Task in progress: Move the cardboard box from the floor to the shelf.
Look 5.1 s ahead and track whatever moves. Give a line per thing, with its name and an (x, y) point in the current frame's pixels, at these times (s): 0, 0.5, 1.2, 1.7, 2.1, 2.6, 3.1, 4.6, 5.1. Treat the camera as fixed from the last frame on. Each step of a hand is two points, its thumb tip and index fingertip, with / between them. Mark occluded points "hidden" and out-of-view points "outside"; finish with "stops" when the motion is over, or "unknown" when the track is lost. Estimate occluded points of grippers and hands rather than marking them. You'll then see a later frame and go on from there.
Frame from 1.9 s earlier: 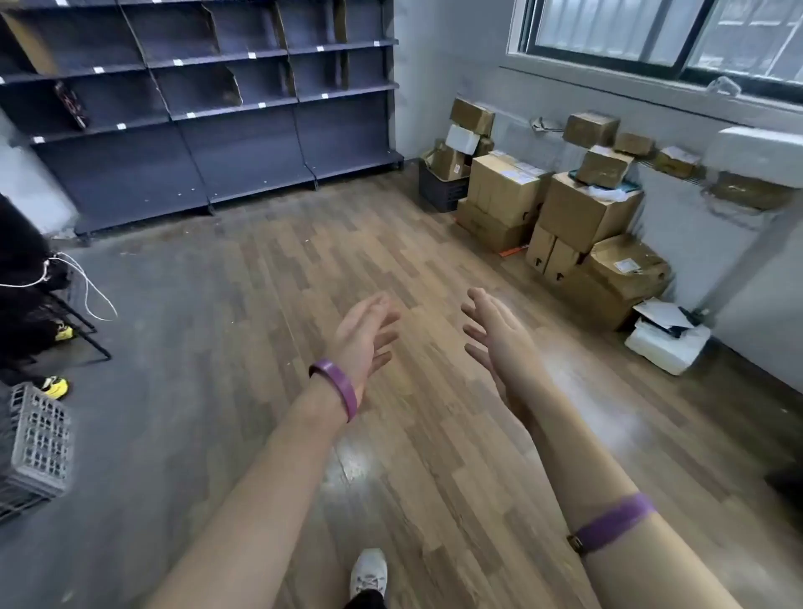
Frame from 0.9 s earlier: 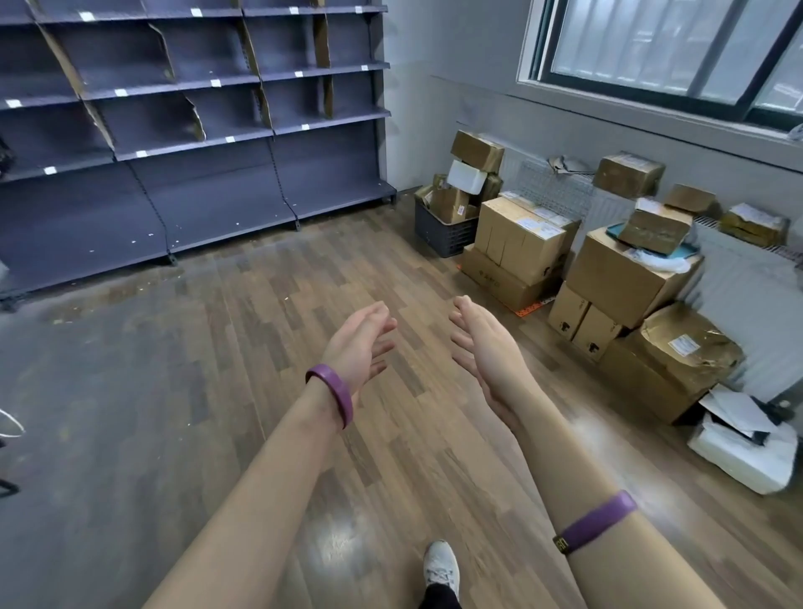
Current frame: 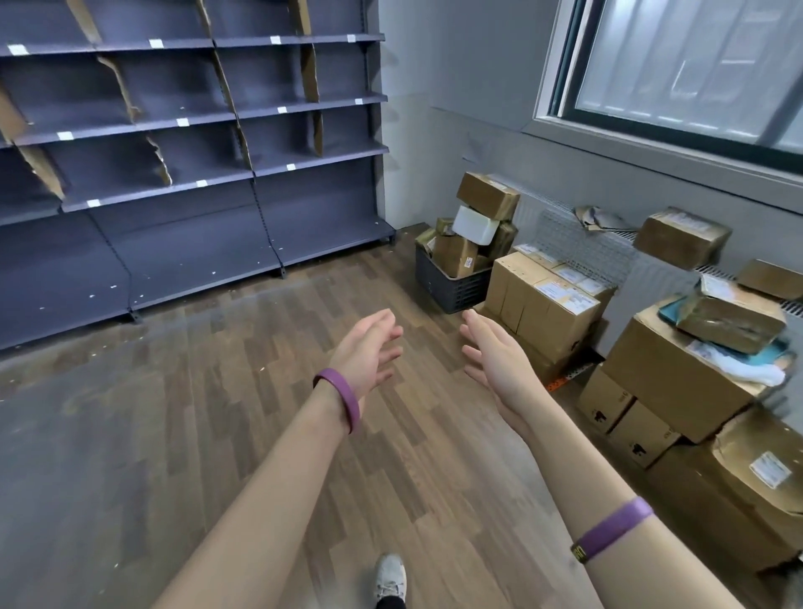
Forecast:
brown cardboard box: (487, 196) (487, 196) (487, 196) (487, 196) (487, 196) (487, 196) (489, 194) (478, 159) (426, 109)
left hand: (391, 311)/(395, 308) (370, 205)/(377, 210) (396, 151)/(398, 158) (398, 135)/(399, 142) (404, 116)/(407, 122) (452, 126)/(453, 132) (478, 136)/(478, 142) (447, 127)/(448, 121) (397, 95)/(393, 82)
right hand: (470, 309)/(463, 307) (422, 206)/(423, 215) (430, 151)/(429, 159) (427, 139)/(428, 147) (429, 125)/(430, 132) (476, 130)/(479, 137) (504, 146)/(506, 156) (484, 139)/(492, 134) (438, 101)/(443, 82)

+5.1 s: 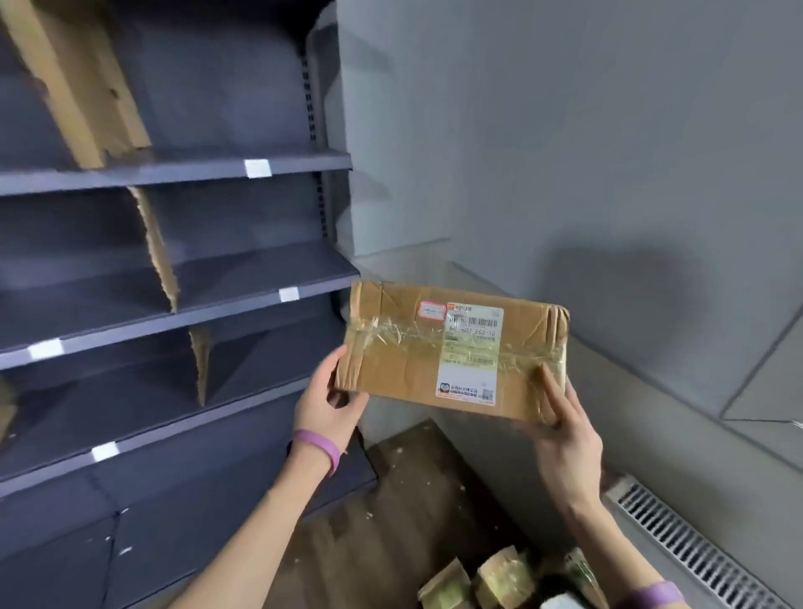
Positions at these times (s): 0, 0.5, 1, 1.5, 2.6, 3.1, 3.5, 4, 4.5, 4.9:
brown cardboard box: (454, 352) (267, 318) (143, 299) (100, 303) outside outside outside outside outside outside
left hand: (366, 395)/(351, 347) (139, 404)/(107, 359) outside outside unknown
right hand: (519, 427)/(541, 366) (333, 385)/(352, 322) (249, 349)/(254, 282) (217, 346)/(214, 280) outside outside outside outside outside outside

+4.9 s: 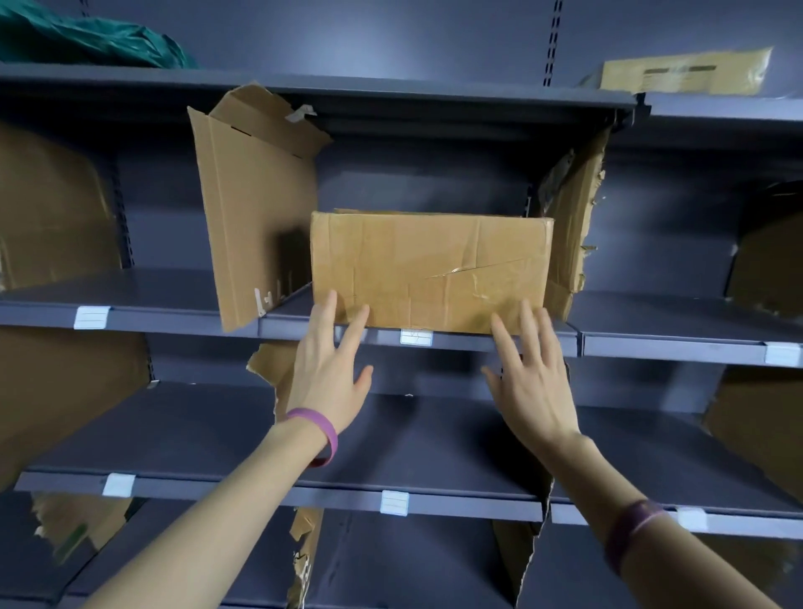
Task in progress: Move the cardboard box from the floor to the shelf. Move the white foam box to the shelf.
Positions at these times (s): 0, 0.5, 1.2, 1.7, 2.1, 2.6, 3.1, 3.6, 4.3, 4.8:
brown cardboard box: (430, 272) (428, 266) (396, 255) stops
left hand: (366, 364)/(362, 305) (388, 363)/(381, 305) (580, 459)/(584, 385) outside outside unknown
right hand: (493, 373)/(501, 321) (464, 374)/(467, 322) (600, 477)/(618, 410) outside unknown

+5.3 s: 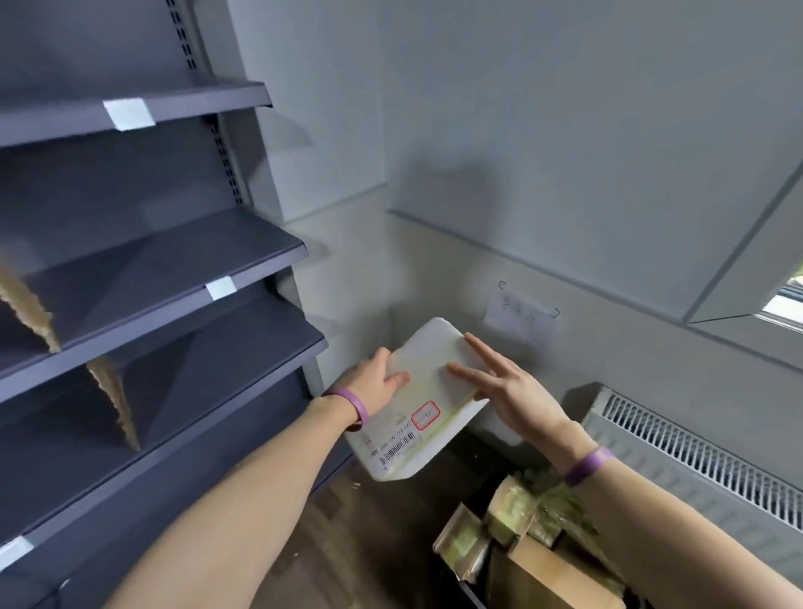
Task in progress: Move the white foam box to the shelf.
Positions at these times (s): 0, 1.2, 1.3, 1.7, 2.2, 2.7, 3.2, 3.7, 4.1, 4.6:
white foam box: (418, 399) (261, 348) (261, 348) (250, 366) (201, 315) (211, 271) (156, 177) outside outside outside
left hand: (408, 370)/(390, 368) (218, 340)/(184, 330) (219, 338)/(158, 299) (182, 342)/(149, 298) (138, 324)/(76, 307) (162, 317)/(93, 313) (126, 256)/(21, 243) outside outside (1, 3)/outside
right hand: (501, 394)/(450, 364) (292, 358)/(284, 320) (293, 354)/(285, 318) (284, 367)/(263, 308) (258, 354)/(289, 273) (310, 318)/(284, 244) (300, 242)/(260, 159) (218, 57)/outside (179, 19)/outside (185, 13)/outside

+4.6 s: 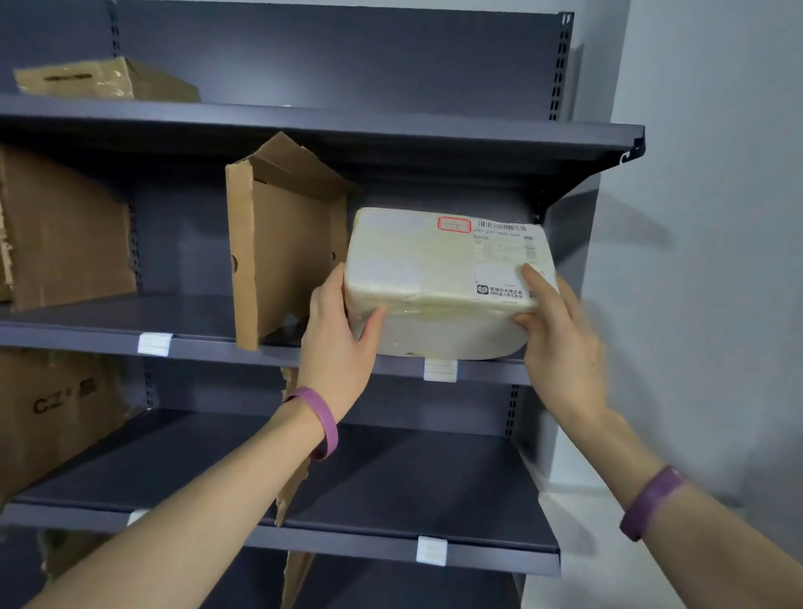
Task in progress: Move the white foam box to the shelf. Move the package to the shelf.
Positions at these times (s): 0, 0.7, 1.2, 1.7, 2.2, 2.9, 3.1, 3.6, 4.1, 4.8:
white foam box: (449, 281) (440, 297) (438, 294) stops
left hand: (383, 304)/(354, 258) (378, 359)/(376, 310) (381, 388)/(388, 334) (387, 391)/(390, 339) (477, 505)/(497, 454) unknown
right hand: (527, 314)/(528, 267) (497, 364)/(488, 324) (479, 407)/(456, 352) (479, 405)/(461, 351) (565, 557)/(558, 483) unknown

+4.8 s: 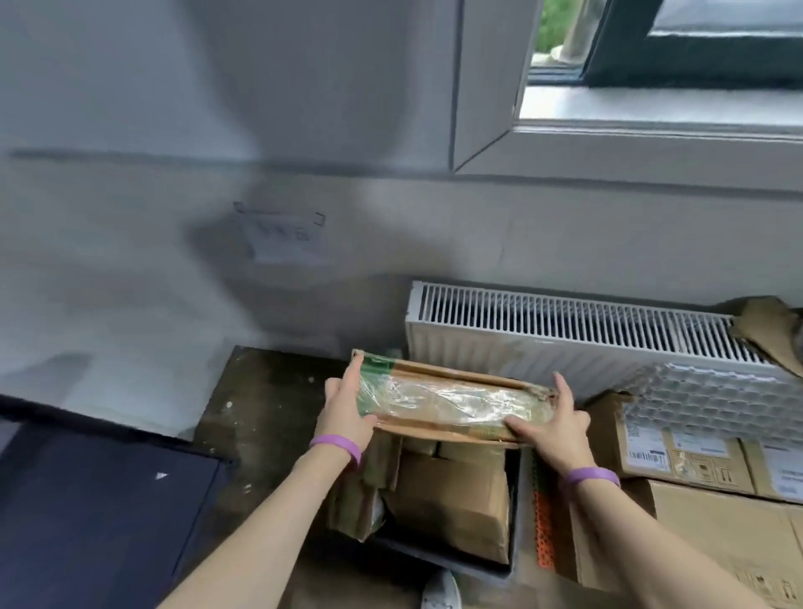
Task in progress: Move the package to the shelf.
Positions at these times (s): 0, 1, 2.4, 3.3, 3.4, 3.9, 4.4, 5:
taped package with green tree print: (452, 401) outside outside outside outside outside outside outside
left hand: (375, 417)/(360, 348) outside unknown
right hand: (506, 418)/(553, 376) outside outside outside outside outside outside outside

